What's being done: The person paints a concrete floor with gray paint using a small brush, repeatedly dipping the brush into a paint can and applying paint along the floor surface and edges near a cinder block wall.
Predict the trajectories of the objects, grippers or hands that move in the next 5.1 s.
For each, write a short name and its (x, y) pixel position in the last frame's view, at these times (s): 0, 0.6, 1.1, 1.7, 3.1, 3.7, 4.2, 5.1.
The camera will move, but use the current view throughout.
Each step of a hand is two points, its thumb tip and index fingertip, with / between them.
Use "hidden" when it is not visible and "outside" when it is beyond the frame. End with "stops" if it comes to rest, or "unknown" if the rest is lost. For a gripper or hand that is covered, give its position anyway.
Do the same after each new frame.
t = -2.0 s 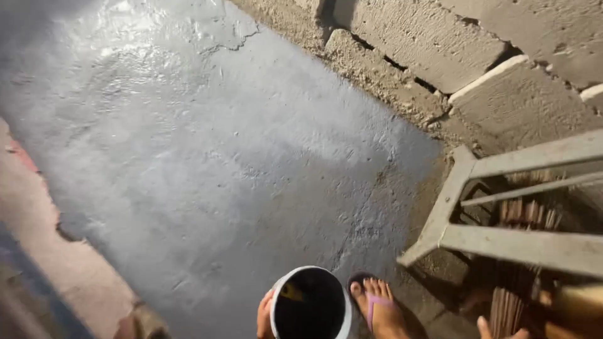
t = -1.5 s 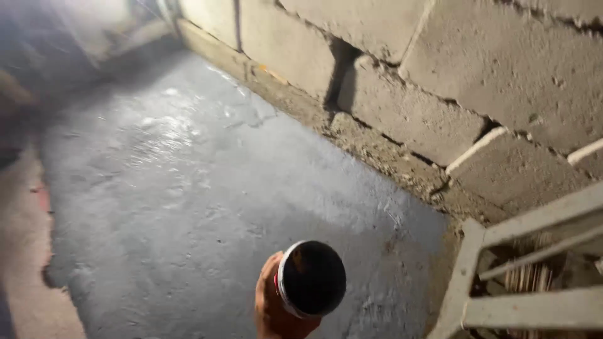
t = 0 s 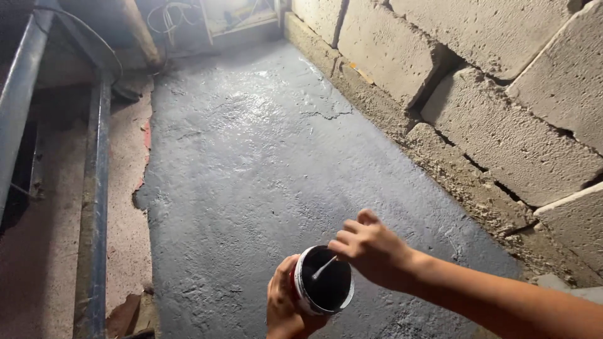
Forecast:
red and white paint can: (322, 281) (306, 275) (307, 267) (294, 273) (291, 269) (292, 279) (292, 279) (297, 278)
small yellow-handled paintbrush: (328, 265) (319, 275) (351, 222) (356, 204) (415, 260) (382, 214) (398, 231) (312, 260)
left hand: (334, 302)/(297, 256) (318, 293)/(282, 255) (314, 288)/(281, 244) (305, 283)/(270, 244) (308, 285)/(272, 249) (301, 293)/(262, 259) (302, 293)/(261, 259) (310, 295)/(271, 257)
right hand: (343, 254)/(342, 251) (340, 275)/(333, 273) (378, 206)/(372, 205) (365, 206)/(363, 209) (418, 250)/(415, 250) (394, 213)/(392, 214) (404, 223)/(400, 225) (328, 257)/(324, 257)

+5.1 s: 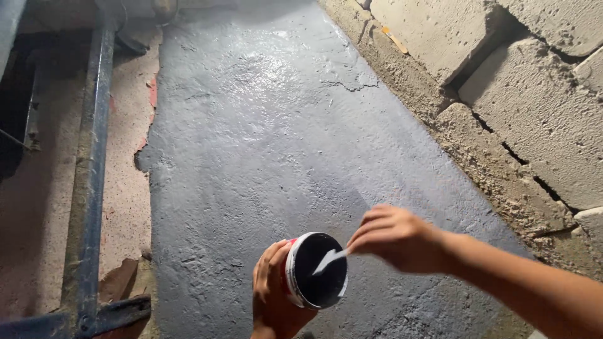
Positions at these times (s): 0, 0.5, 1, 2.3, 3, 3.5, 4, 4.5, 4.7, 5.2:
red and white paint can: (315, 271) (311, 272) (294, 273) (303, 276) (300, 267) (294, 274) (295, 278) (295, 267) (293, 271) (283, 280)
small yellow-handled paintbrush: (337, 256) (325, 289) (352, 173) (353, 170) (401, 251) (394, 240) (359, 169) (413, 265) (368, 219) (319, 166)
left hand: (327, 290)/(288, 244) (324, 294)/(286, 246) (305, 294)/(260, 250) (311, 297)/(269, 255) (309, 287)/(268, 246) (306, 292)/(263, 252) (300, 294)/(258, 256) (303, 287)/(262, 246) (296, 283)/(259, 247) (283, 293)/(241, 259)
right hand: (357, 255)/(352, 254) (338, 285)/(334, 284) (376, 162)/(368, 161) (355, 164)/(353, 163) (407, 249)/(403, 246) (396, 235)/(394, 233) (366, 170)/(364, 166) (419, 264)/(419, 261) (371, 220)/(371, 217) (324, 170)/(328, 167)

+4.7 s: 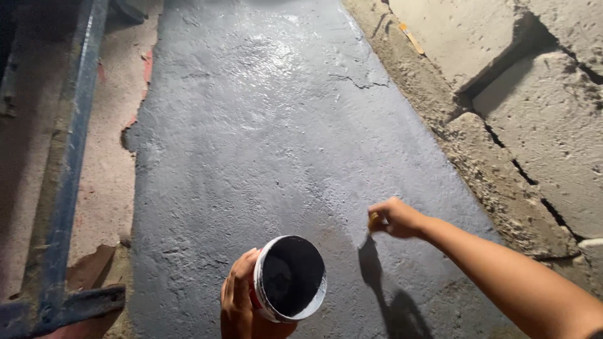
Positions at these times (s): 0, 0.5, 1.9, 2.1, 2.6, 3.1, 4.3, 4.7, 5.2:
red and white paint can: (288, 280) (276, 289) (281, 284) (278, 283) (294, 294) (294, 299) (266, 280) (266, 287) (265, 285)
small yellow-handled paintbrush: (371, 229) (325, 169) (385, 268) (396, 297) (309, 306) (301, 302) (357, 281) (317, 170) (370, 272)
left hand: (290, 293)/(254, 251) (275, 302)/(234, 262) (283, 304)/(240, 259) (290, 306)/(247, 259) (308, 312)/(268, 264) (312, 312)/(274, 270) (279, 291)/(232, 258) (279, 297)/(231, 261) (280, 300)/(227, 262)
right hand: (374, 230)/(374, 227) (330, 173)/(335, 171) (396, 277)/(399, 274) (401, 304)/(406, 299) (325, 312)/(323, 310) (309, 316)/(305, 312) (367, 277)/(369, 276) (322, 163)/(320, 164) (380, 279)/(385, 279)

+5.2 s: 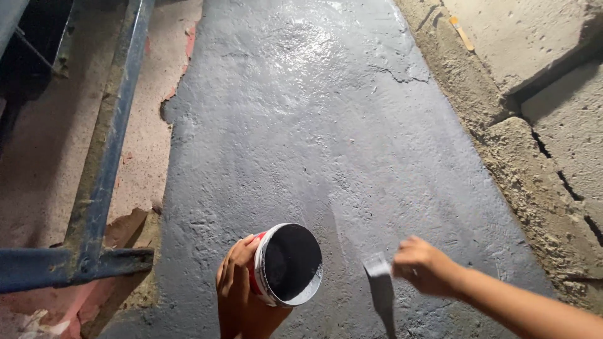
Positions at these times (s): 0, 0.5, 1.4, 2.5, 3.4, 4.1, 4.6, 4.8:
red and white paint can: (286, 266) (298, 271) (284, 266) (299, 267) (297, 275) (295, 280) (273, 265) (274, 265)
small yellow-handled paintbrush: (387, 266) (367, 188) (335, 201) (367, 184) (313, 280) (329, 226) (337, 199) (334, 238)
left hand: (299, 282)/(253, 240) (307, 289)/(265, 243) (298, 281)/(252, 239) (309, 283)/(269, 242) (314, 292)/(274, 245) (314, 297)/(274, 251) (285, 282)/(241, 242) (283, 281)/(243, 241)
right hand: (397, 275)/(403, 275) (373, 183)/(373, 184) (339, 200)/(337, 202) (372, 183)/(377, 183) (329, 295)/(330, 290) (310, 296)/(310, 294) (344, 197)/(348, 196) (341, 251)/(348, 251)

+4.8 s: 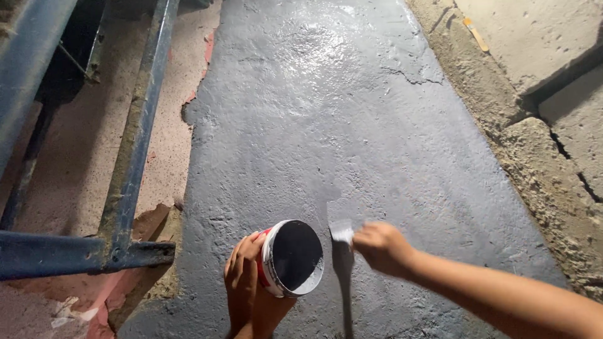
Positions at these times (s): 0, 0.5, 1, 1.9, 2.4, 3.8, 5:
red and white paint can: (290, 259) (293, 260) (288, 258) (275, 268) (255, 276) (277, 284) (249, 288)
small yellow-handled paintbrush: (349, 235) (355, 202) (363, 217) (346, 226) (329, 205) (291, 272) (320, 241)
left hand: (300, 274)/(261, 236) (301, 278)/(264, 237) (301, 278)/(261, 235) (289, 282)/(243, 245) (272, 290)/(219, 256) (286, 299)/(246, 258) (227, 289)/(222, 247)
right hand: (356, 248)/(363, 248) (364, 199)/(358, 199) (372, 224)/(377, 224) (356, 234)/(361, 238) (334, 203)/(332, 204) (304, 279)/(305, 275) (337, 227)/(339, 232)

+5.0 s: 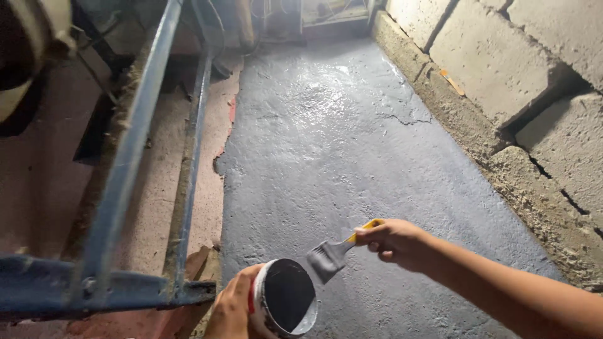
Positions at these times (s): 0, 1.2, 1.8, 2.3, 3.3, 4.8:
red and white paint can: (284, 299) (254, 287) (243, 293) (236, 304) (223, 287) (239, 288)
small yellow-handled paintbrush: (343, 248) (340, 258) (364, 306) (325, 187) (310, 252) (297, 200)
left hand: (263, 302)/(254, 263) (242, 298)/(222, 261) (218, 296)/(209, 267) (225, 305)/(203, 268) (235, 309)/(192, 258) (248, 315)/(209, 259)
right hand: (357, 232)/(358, 238) (341, 255)/(342, 256) (377, 311)/(377, 312) (330, 179)/(326, 180) (321, 259)/(318, 259) (303, 198)/(301, 197)

